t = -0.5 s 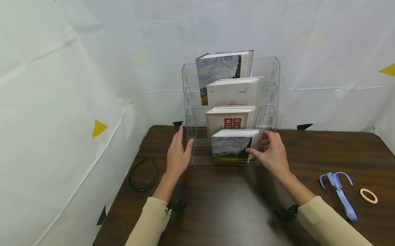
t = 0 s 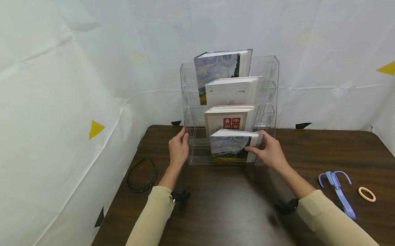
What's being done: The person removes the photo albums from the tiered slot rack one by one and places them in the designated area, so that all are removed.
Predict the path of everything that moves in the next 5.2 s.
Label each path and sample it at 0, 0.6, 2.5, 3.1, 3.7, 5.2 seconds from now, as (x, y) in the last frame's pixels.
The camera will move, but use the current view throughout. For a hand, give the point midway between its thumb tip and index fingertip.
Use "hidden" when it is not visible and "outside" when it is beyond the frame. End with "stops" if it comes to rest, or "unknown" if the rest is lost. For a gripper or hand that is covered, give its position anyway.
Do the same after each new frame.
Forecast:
landscape painting photo album: (234, 147) (253, 146) hidden (298, 148) stops
right hand: (249, 142) (272, 140) unknown

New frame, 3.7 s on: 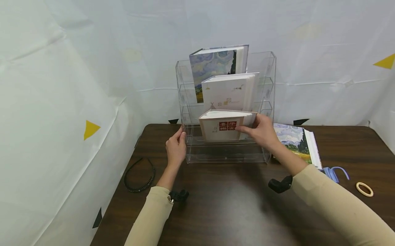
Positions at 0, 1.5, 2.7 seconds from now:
beige photo album with red Chinese characters: (225, 127) hidden (294, 205)

